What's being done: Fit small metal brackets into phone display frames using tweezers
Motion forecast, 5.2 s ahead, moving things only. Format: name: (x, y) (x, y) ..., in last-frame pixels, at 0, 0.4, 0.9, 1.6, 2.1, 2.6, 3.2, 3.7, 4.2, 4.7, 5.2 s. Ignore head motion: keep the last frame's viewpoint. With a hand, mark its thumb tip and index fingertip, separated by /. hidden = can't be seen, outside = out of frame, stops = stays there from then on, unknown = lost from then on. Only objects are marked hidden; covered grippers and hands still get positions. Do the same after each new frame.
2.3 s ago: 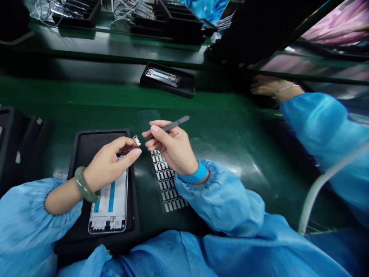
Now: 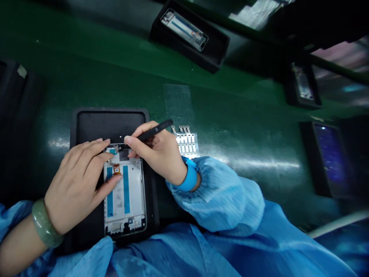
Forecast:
black tweezers: (148, 134) (148, 134) (149, 134) (148, 135) (152, 121) (149, 134) (142, 138) (142, 137) (140, 140) stops
right hand: (124, 142)/(133, 138) (124, 142)/(132, 138) (124, 142)/(133, 138) (123, 144)/(132, 140) (129, 124)/(136, 120) (125, 138)/(131, 132) (121, 141)/(125, 137) (121, 140)/(125, 139) (118, 143)/(123, 140) stops

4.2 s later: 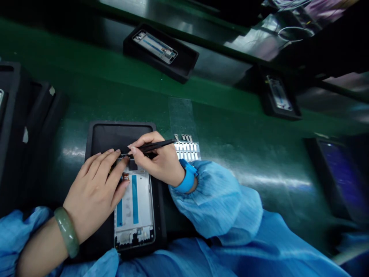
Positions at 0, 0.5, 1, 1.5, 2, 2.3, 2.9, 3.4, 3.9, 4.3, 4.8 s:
black tweezers: (150, 147) (150, 149) (150, 149) (151, 152) (148, 151) (151, 145) (141, 146) (145, 154) (151, 147) (145, 144) (146, 143)
right hand: (132, 149)/(135, 147) (132, 150)/(134, 149) (132, 150)/(134, 148) (130, 153)/(134, 151) (129, 153)/(131, 148) (134, 147)/(136, 147) (130, 149)/(127, 149) (132, 152)/(131, 152) (134, 148)/(134, 147) (130, 148)/(131, 147) (130, 146)/(131, 144)

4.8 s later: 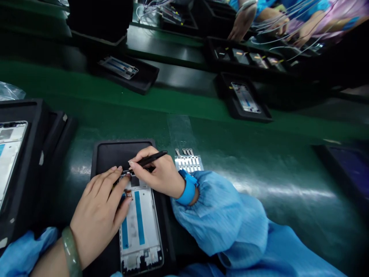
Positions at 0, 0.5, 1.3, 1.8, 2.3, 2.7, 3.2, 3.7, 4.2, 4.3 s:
black tweezers: (146, 160) (148, 162) (174, 149) (149, 138) hidden hidden hidden (188, 263) (215, 163) (211, 165)
black foam tray: (129, 206) (129, 206) (129, 206) (124, 202) (141, 76) stops
black foam tray: (245, 99) (245, 99) (245, 99) (245, 99) (240, 95) (238, 94) (261, 149) (212, 259) (162, 204) (146, 212)
phone display frame with blue strips: (139, 219) (139, 219) (139, 219) (132, 211) (138, 73) stops
phone display frame with blue strips: (246, 98) (246, 98) (246, 98) (246, 98) (240, 94) (238, 93) (258, 142) (208, 249) (162, 201) (144, 211)
left hand: (128, 196)/(129, 176) (128, 196)/(128, 176) (127, 196)/(128, 177) (118, 195)/(122, 177) (114, 181)/(116, 171) (116, 175)/(119, 169) (116, 173)/(117, 162) (119, 177)/(124, 163) (160, 223)/(146, 209) (147, 231)/(132, 223)
right hand: (132, 164)/(133, 162) (131, 166)/(133, 162) (152, 148)/(150, 147) (148, 139)/(150, 136) unknown

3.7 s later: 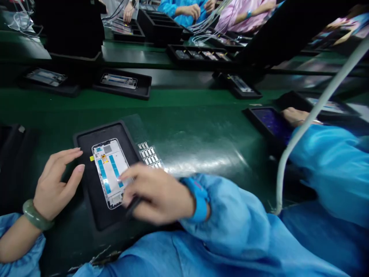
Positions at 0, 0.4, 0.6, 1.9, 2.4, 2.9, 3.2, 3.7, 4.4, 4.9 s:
black tweezers: (133, 206) (161, 136) (159, 139) (153, 135) (153, 134) (146, 130) (117, 133) (91, 135) (91, 141) (91, 142)
small metal bracket: hidden hidden hidden (138, 146) (138, 145) (119, 147) (99, 158) (78, 158) (79, 163) (80, 163)
black foam tray: (111, 174) (114, 174) (102, 184) (97, 185) stops
phone display frame with blue strips: (112, 172) (114, 172) (101, 184) (94, 191) stops
left hand: (83, 166)/(84, 152) (124, 194)/(114, 188) (113, 203)/(101, 202) (141, 163)/(143, 152) (140, 163)/(143, 153) (121, 152)/(120, 151) (101, 161)/(99, 166) (85, 183)/(81, 171) (83, 181)/(81, 171) (83, 183)/(86, 168)
right hand: (128, 197)/(125, 191) (158, 127)/(152, 141) (158, 126)/(151, 141) (144, 133)/(150, 134) (144, 131)/(150, 132) (135, 126)/(140, 130) (100, 137)/(112, 134) (74, 138)/(88, 137) (77, 147)/(86, 145) (77, 151)/(85, 147)

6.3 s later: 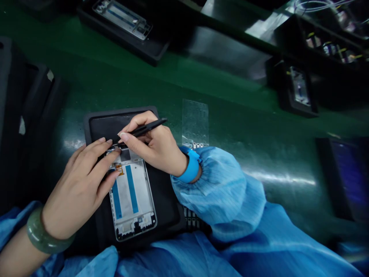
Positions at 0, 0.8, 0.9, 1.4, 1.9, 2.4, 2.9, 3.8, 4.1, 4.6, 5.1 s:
black tweezers: (142, 130) (141, 133) (140, 136) (143, 134) (138, 147) (143, 130) (144, 131) (144, 134) (143, 142) (153, 121) (150, 126)
right hand: (120, 139)/(126, 132) (120, 139)/(126, 134) (121, 139)/(126, 135) (121, 138)/(128, 135) (120, 143)/(120, 146) (121, 136)/(128, 131) (121, 138)/(127, 133) (122, 141)/(127, 137) (120, 143)/(124, 142) (132, 125)/(139, 121) (127, 132)/(135, 127)

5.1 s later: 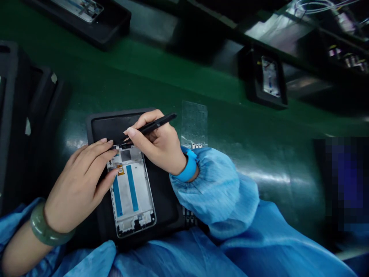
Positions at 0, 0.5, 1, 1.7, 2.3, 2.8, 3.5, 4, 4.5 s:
black tweezers: (150, 127) (145, 135) (143, 140) (146, 136) (155, 125) (141, 130) (157, 120) (159, 119) (160, 117)
left hand: (116, 170)/(118, 152) (111, 153)/(111, 144) (112, 151)/(111, 145) (114, 147)/(111, 147) (116, 150)/(111, 145) (119, 156)/(112, 145) (118, 155)/(112, 145) (108, 147)/(112, 144) (93, 146)/(108, 136)
right hand: (128, 133)/(135, 128) (125, 144)/(129, 135) (123, 149)/(127, 139) (126, 143)/(133, 135) (133, 132)/(139, 126) (125, 138)/(127, 132) (136, 126)/(141, 122) (138, 122)/(144, 120) (142, 116)/(149, 116)

